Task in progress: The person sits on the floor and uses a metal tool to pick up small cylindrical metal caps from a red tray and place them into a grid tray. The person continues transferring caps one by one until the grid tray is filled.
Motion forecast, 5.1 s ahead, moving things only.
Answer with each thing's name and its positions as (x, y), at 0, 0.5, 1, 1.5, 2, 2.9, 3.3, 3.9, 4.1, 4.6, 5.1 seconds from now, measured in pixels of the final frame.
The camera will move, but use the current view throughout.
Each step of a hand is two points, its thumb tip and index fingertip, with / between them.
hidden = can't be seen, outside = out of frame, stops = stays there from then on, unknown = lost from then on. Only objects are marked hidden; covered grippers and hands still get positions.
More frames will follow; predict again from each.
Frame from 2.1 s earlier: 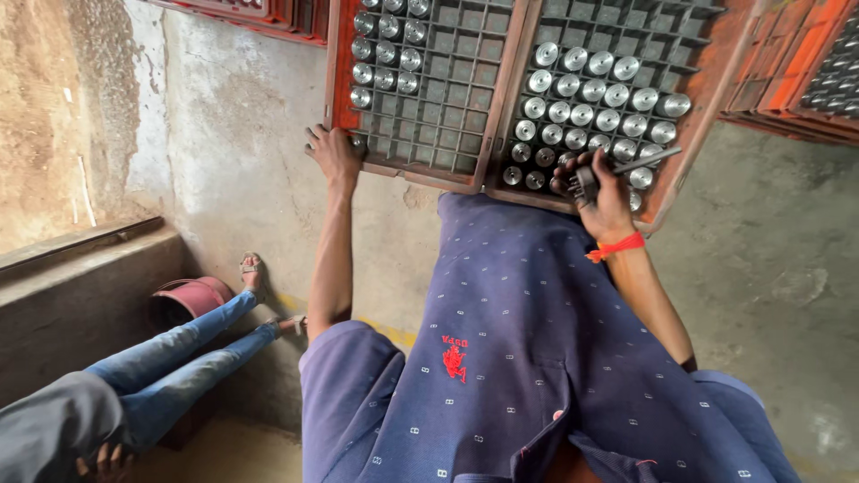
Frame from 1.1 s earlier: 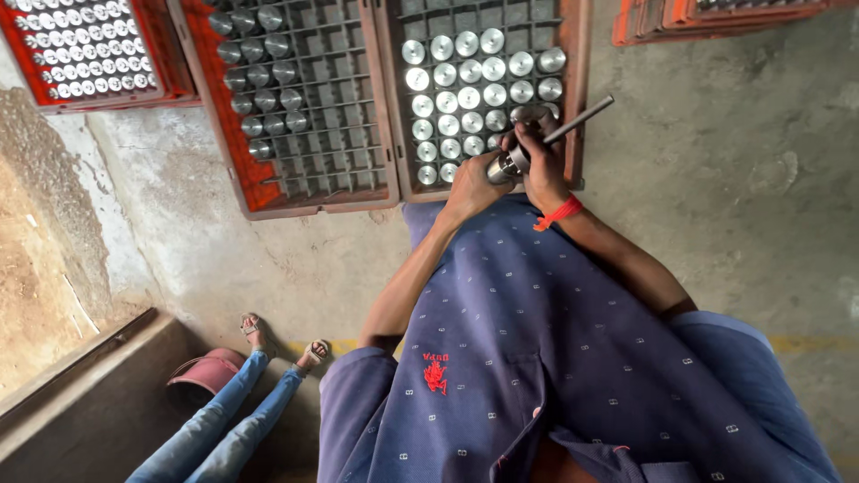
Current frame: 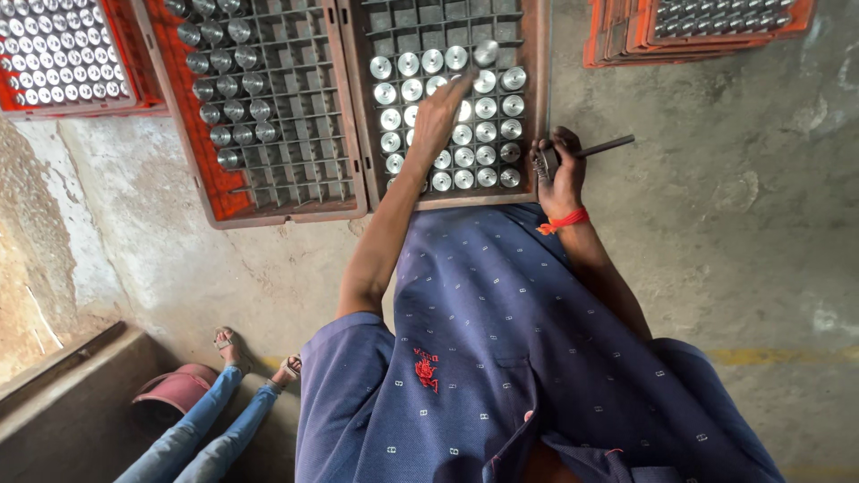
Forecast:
metal gauge tool with rod handle: (564, 157) (554, 160) (504, 177) (482, 157) (530, 163) (575, 172) (547, 163) (482, 168) (471, 157) (477, 156) (548, 149)
shiny metal cylinder: (230, 158) (227, 159) (203, 182) (442, 187) (495, 184) (512, 49) stops
shiny metal cylinder: (267, 131) (267, 131) (267, 131) (267, 131) (267, 131) (267, 131) (267, 131) (299, 165) (390, 167) (455, 176) (380, 45)
left hand: (462, 89)/(482, 54) (255, 158)/(220, 140) (225, 175)/(197, 162) (459, 196)/(449, 169) (500, 204)/(495, 171) (480, 94)/(487, 75) (283, 139)/(247, 119) (282, 146)/(304, 144) (408, 170)/(399, 156) (469, 190)/(455, 154) (375, 56)/(389, 29)
right hand: (555, 127)/(557, 121) (552, 126)/(538, 134) (491, 154)/(480, 159) (464, 140)/(462, 133) (511, 141)/(509, 136) (574, 140)/(573, 131) (543, 136)/(528, 147) (466, 149)/(463, 154) (457, 136)/(450, 138) (462, 131)/(454, 134) (550, 115)/(538, 116)

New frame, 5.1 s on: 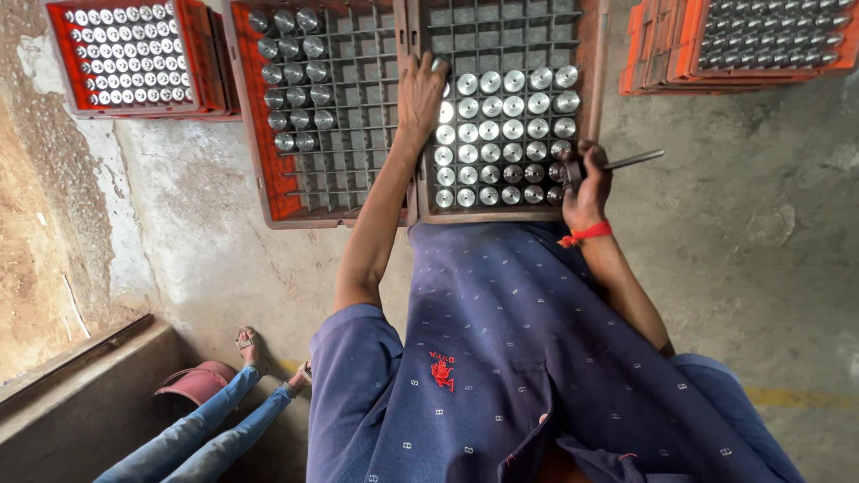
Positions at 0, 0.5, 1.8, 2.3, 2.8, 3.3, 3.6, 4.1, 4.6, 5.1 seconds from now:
metal gauge tool with rod handle: (591, 169) (581, 177) (542, 167) (571, 180) (560, 174) (524, 176) (508, 155) (553, 165) (575, 184) (554, 185)
shiny metal cylinder: (306, 141) (306, 141) (506, 195) (467, 54) stops
shiny metal cylinder: (285, 141) (285, 141) (285, 141) (285, 141) (284, 135) (310, 157) (462, 187) (496, 188) (493, 52) (493, 52)
left hand: (431, 76)/(446, 52) (321, 138)/(287, 119) (519, 210)/(505, 177) (459, 74)/(475, 42) (301, 132)/(265, 117) (347, 146)/(339, 147) (474, 194)/(465, 177) (507, 197)/(496, 163) (473, 87)/(488, 55) (343, 111)/(316, 91)
right hand: (595, 136)/(582, 138) (581, 145)/(564, 157) (525, 148)/(524, 140) (562, 149)/(562, 142) (555, 142)/(542, 153) (508, 155)/(501, 154) (489, 138)/(488, 126) (540, 140)/(540, 132) (566, 151)/(562, 149) (549, 159)/(535, 171)

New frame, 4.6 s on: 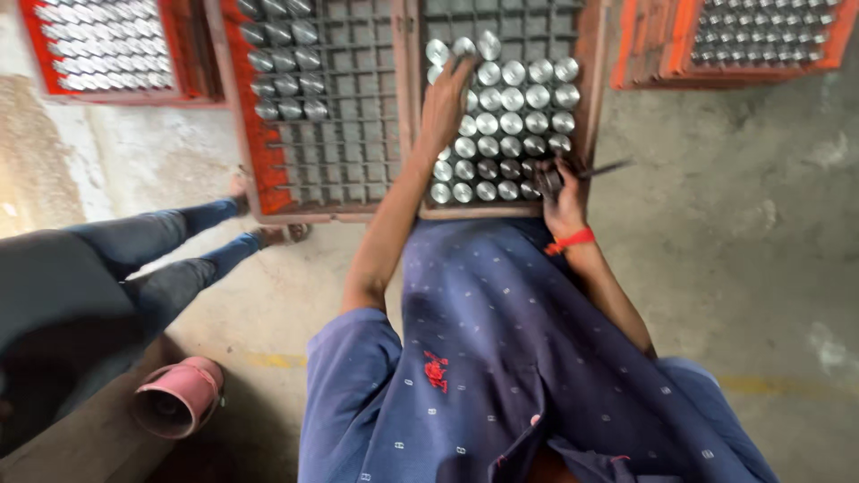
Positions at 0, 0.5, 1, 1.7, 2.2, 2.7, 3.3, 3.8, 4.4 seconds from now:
metal gauge tool with rod handle: (566, 177) (546, 178) (522, 176) (527, 168) (584, 163) (590, 172) (534, 174) (521, 150) (547, 156)
shiny metal cylinder: (314, 110) (316, 105) (367, 142) (502, 191) (524, 173) (514, 48) (513, 37) stops
shiny metal cylinder: (290, 109) (290, 109) (290, 109) (290, 109) (290, 109) (290, 109) (289, 104) (431, 158) (521, 178)
left hand: (467, 78)/(482, 45) (333, 100)/(305, 80) (399, 139)/(388, 135) (511, 213)/(505, 188) (536, 193)/(527, 155) (497, 72)/(507, 46) (309, 100)/(281, 81) (454, 154)/(444, 141) (528, 197)/(526, 170)
right hand: (558, 144)/(554, 142) (542, 152)/(528, 164) (510, 156)/(503, 154) (506, 152)/(504, 145) (581, 137)/(583, 121) (589, 142)/(587, 135) (531, 150)/(518, 158) (504, 132)/(501, 125) (531, 138)/(527, 128)

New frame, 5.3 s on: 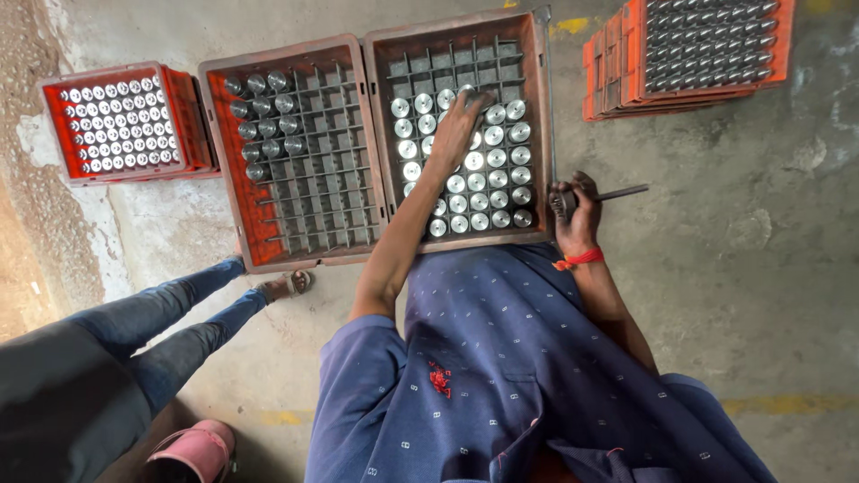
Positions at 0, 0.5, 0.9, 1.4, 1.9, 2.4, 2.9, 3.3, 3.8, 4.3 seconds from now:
metal gauge tool with rod handle: (581, 200) (584, 210) (512, 212) (489, 193) (509, 197) (537, 195) (605, 182) (564, 198) (539, 208) (509, 215)
shiny metal cylinder: (256, 172) (256, 172) (254, 173) (425, 208) (485, 214) (512, 213) (497, 148) (519, 89) (520, 81) (520, 81)
left hand: (482, 111)/(493, 75) (306, 156)/(287, 144) (272, 162)/(235, 158) (449, 202)/(435, 196) (489, 232)/(488, 206) (519, 233)/(512, 219) (520, 156)/(501, 130) (496, 119)/(517, 89) (302, 135)/(276, 119) (302, 144)/(275, 133)
right hand: (573, 173)/(575, 164) (595, 179)/(577, 184) (501, 195)/(492, 204) (472, 178)/(468, 172) (497, 180)/(497, 174) (520, 176)/(516, 169) (596, 155)/(603, 144) (554, 170)/(553, 163) (528, 182)/(515, 194) (495, 194)/(485, 196)

